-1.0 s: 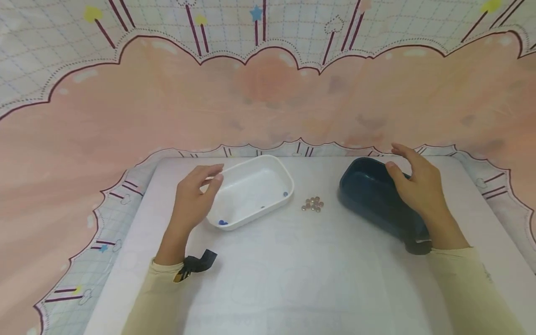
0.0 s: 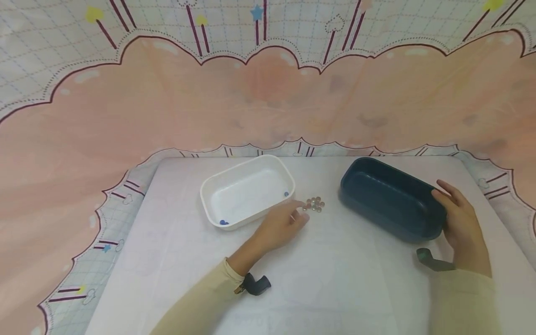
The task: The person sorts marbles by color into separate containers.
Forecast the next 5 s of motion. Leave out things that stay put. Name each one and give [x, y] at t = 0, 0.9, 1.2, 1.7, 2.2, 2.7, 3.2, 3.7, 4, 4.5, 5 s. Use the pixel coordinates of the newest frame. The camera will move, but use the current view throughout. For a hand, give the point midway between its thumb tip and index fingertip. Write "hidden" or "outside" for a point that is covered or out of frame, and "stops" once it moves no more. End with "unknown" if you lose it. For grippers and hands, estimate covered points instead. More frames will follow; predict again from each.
left hand: [302, 210] [302, 208] [301, 207] [301, 208] [304, 209] [307, 208] [312, 199] [324, 188] [333, 183] [342, 181] [344, 182]
right hand: [426, 185] [417, 184] stops

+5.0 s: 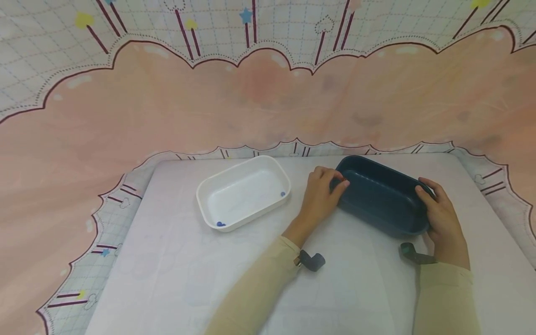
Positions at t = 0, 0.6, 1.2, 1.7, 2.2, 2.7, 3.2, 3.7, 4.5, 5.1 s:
left hand: [339, 181] [339, 180] [328, 183] [319, 190] [311, 199] [304, 205] stops

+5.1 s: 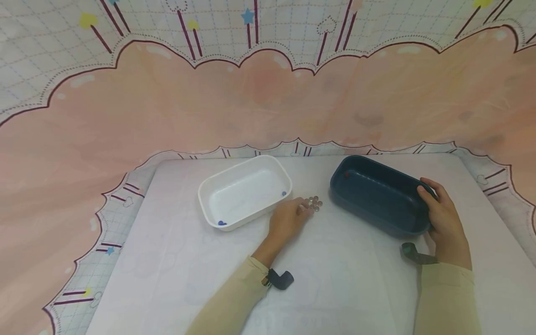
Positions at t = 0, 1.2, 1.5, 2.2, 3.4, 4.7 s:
left hand: [305, 208] [323, 197] [329, 194] [326, 185] [333, 182] [314, 201]

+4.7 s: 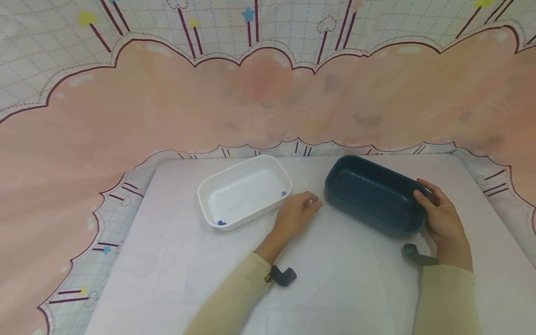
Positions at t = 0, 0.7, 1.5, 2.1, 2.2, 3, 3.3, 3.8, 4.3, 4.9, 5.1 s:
left hand: [314, 201] [305, 200] [303, 203] [302, 205] [303, 206] [302, 206] [302, 205] [306, 205] [313, 204] [319, 199] [321, 197]

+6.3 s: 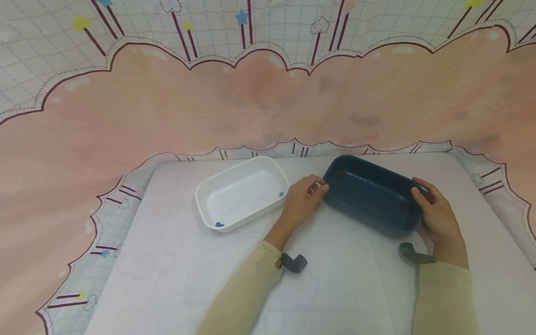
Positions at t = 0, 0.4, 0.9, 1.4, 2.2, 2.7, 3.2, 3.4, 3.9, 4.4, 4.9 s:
left hand: [321, 184] [323, 184] [326, 182] [326, 182] [321, 186] [315, 194] [311, 201] [310, 203] [306, 206] stops

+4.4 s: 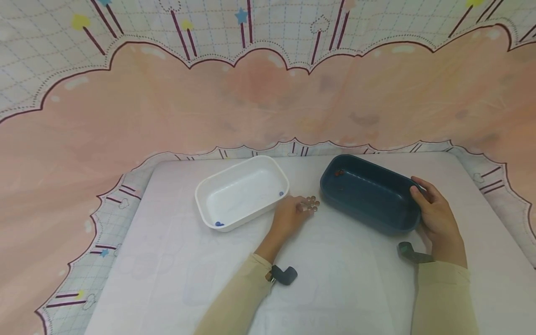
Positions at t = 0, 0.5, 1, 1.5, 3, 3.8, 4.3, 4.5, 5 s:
amber glass marble: [305, 204] [304, 205] [304, 205] [305, 204] [314, 193] [326, 185] [331, 183] stops
left hand: [306, 207] [305, 209] [305, 209] [305, 208] [313, 192] [325, 185] stops

